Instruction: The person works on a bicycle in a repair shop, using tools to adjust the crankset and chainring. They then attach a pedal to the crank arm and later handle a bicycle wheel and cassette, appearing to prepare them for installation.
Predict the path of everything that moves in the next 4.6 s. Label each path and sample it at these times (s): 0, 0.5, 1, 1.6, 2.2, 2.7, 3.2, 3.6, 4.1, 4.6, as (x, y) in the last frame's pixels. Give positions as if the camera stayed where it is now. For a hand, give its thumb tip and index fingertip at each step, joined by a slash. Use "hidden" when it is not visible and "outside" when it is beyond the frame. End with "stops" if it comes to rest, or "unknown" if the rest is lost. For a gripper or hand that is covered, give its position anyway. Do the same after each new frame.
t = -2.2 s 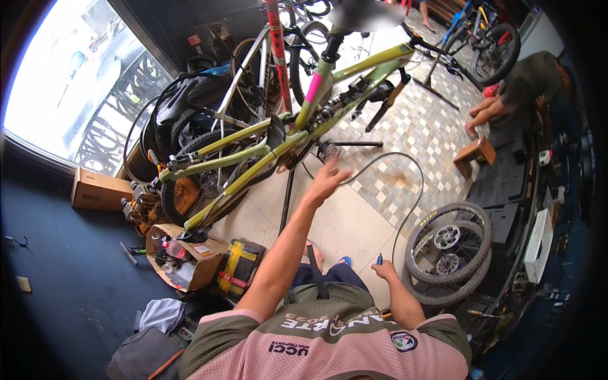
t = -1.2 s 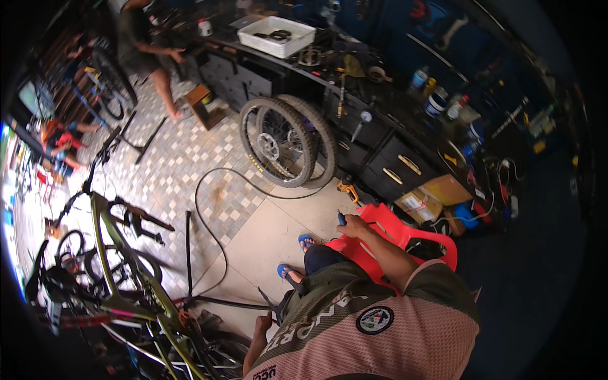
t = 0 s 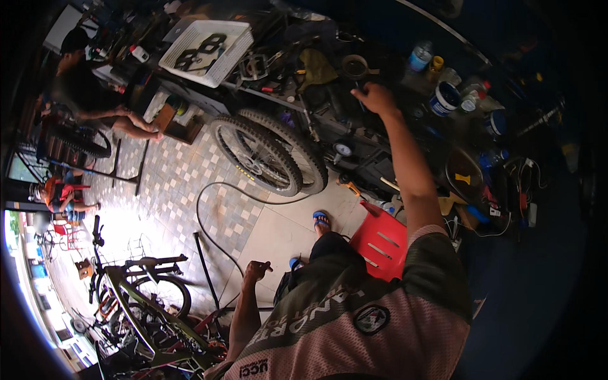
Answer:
olive green bicycle frame: (157, 332) (157, 332) (157, 332) (157, 332) outside (188, 379) (189, 374) (189, 366) (185, 357) (173, 330)
left hand: (271, 262)/(271, 270) (207, 262)/(239, 235) (206, 324)/(192, 310) (245, 368)/(237, 376) outside outside outside outside outside (219, 353)/(227, 356)
right hand: (352, 93)/(367, 90) (231, 227)/(222, 206) (222, 285)/(233, 281) (210, 304)/(217, 302) (250, 340)/(246, 335) (247, 274)/(248, 268) (267, 257)/(271, 252) (234, 274)/(236, 269) (286, 244)/(290, 241) (252, 289)/(255, 285)

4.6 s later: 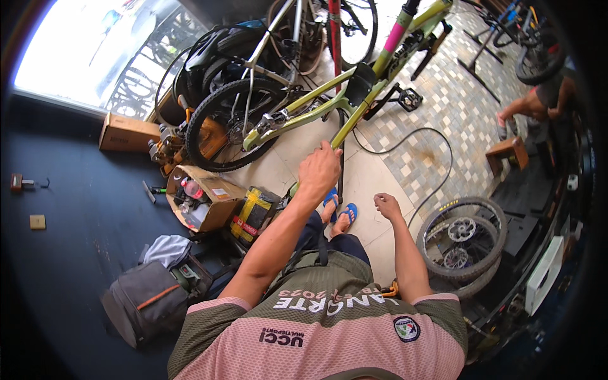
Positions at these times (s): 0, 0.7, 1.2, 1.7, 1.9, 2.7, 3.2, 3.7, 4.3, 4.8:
left hand: (337, 150)/(322, 151) (334, 183)/(337, 155) (275, 182)/(275, 196) (303, 212)/(298, 207) (302, 214)/(296, 212) (290, 210)/(288, 206) (366, 192)/(357, 187) (367, 192)/(357, 198) (467, 92)/(462, 89) (509, 39)/(501, 34)
right hand: (374, 197)/(374, 198) (350, 256)/(349, 257) (346, 278)/(346, 280) (372, 273)/(370, 274) (404, 253)/(402, 255) (391, 242)/(390, 244) (441, 233)/(438, 234) (443, 199)/(442, 200) (486, 128)/(484, 131) (487, 76)/(485, 79)

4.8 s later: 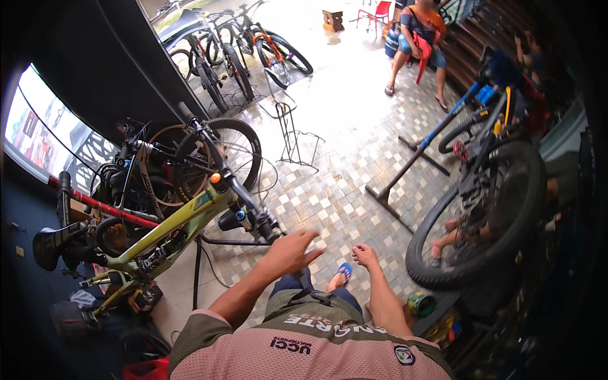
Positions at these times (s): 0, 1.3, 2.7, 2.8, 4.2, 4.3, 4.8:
rear wheel with purple hub and silver freehub: (293, 57) (293, 57) (293, 57) (290, 56) (335, 61) (340, 65) (372, 86)
front wheel with purple hub: hidden (287, 12) (268, 17) (267, 19) (312, 14) (315, 13) (321, 27)
left hand: (323, 250)/(316, 236) (326, 75)/(319, 78) (291, 42)/(283, 48) (290, 43)/(281, 48) (335, 35)/(330, 39) (342, 39)/(338, 42) (374, 60)/(383, 65)
right hand: (351, 248)/(351, 249) (378, 114)/(380, 117) (277, 36)/(277, 32) (274, 36)/(274, 31) (314, 24)/(310, 23) (318, 24)/(313, 23) (319, 34)/(307, 34)

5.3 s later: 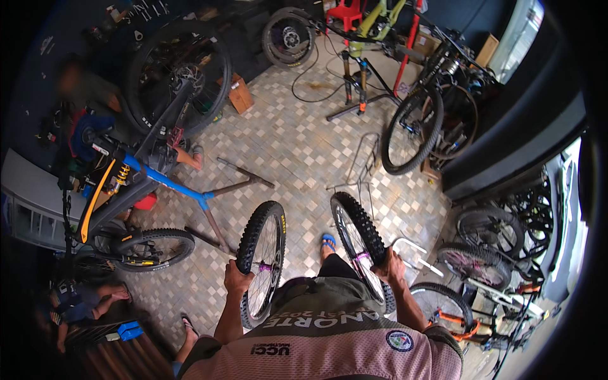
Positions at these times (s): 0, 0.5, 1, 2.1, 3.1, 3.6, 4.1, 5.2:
rear wheel with purple hub and silver freehub: (261, 265) (246, 215) (258, 135) (256, 87) (253, 102) (246, 106) (253, 90) (320, 35)
front wheel with purple hub: (362, 255) (316, 152) (313, 117) (298, 47) (282, 47) stops
left hand: (252, 275)/(236, 265) (232, 200)/(218, 193) (246, 112)/(236, 108) (251, 61)/(241, 61) (244, 73)/(236, 73) (242, 76)/(232, 78) (244, 62)/(240, 60) (315, 16)/(310, 14)
right hand: (374, 270)/(388, 255) (331, 163)/(344, 150) (319, 118)/(333, 110) (303, 48)/(309, 42) (281, 37)/(274, 37) (281, 31)/(279, 27) (315, 56)/(320, 58) (347, 45)/(351, 49)

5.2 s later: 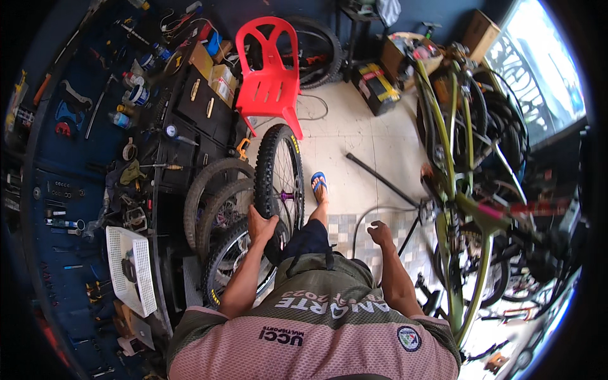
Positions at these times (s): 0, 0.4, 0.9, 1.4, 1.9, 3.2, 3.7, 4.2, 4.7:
rear wheel with purple hub and silver freehub: (281, 194) (280, 178) (271, 177) (291, 162) (310, 147) (346, 181) (350, 183) stops
air blow gun with black hose: (165, 166) (165, 166) (165, 166) (185, 170) (160, 175) (310, 178) (328, 186) (328, 186) (332, 195)
left hand: (275, 217)/(254, 206) (285, 197)/(263, 193) (281, 176)/(271, 188) (310, 149)/(304, 163) (322, 128)/(325, 141) (346, 175)/(359, 174) (350, 173)/(364, 172) (351, 170)/(366, 170) (357, 165)/(371, 167)
right hand: (369, 229)/(373, 224) (356, 160)/(359, 155) (257, 108)/(251, 108) (205, 181)/(198, 176) (165, 176)/(166, 173) (307, 174)/(306, 181) (319, 181)/(321, 182) (321, 185)/(320, 184) (327, 195)/(326, 193)

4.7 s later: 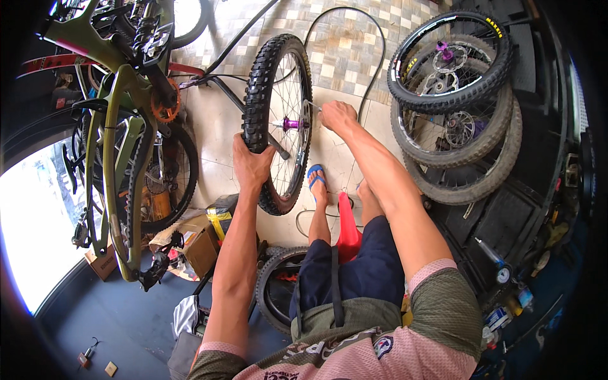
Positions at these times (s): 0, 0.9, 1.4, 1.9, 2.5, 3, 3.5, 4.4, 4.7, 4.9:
rear wheel with purple hub and silver freehub: (283, 123) (279, 124) (279, 124) (278, 124) (285, 126) (315, 105) (302, 112) (297, 114) (294, 110) (292, 111)
air blow gun with black hose: (319, 109) (324, 139) (318, 131) (319, 132) (375, 139) (396, 167) (333, 119) (330, 118) (333, 129) (332, 167)
left hand: (269, 147)/(248, 139) (260, 144)/(239, 138) (262, 144)/(241, 139) (261, 140)/(238, 139) (260, 109)/(222, 121) (308, 108)/(308, 81) (295, 101)/(267, 93) (296, 101)/(262, 98) (311, 184)/(277, 173) (301, 178)/(273, 164)
right hand: (327, 114)/(328, 117) (327, 145)/(335, 146) (321, 138)/(327, 141) (323, 136)/(327, 139) (369, 142)/(377, 141) (391, 170)/(396, 171) (326, 128)/(334, 130) (335, 130)/(336, 132) (337, 134)/(339, 137) (340, 167)/(341, 170)

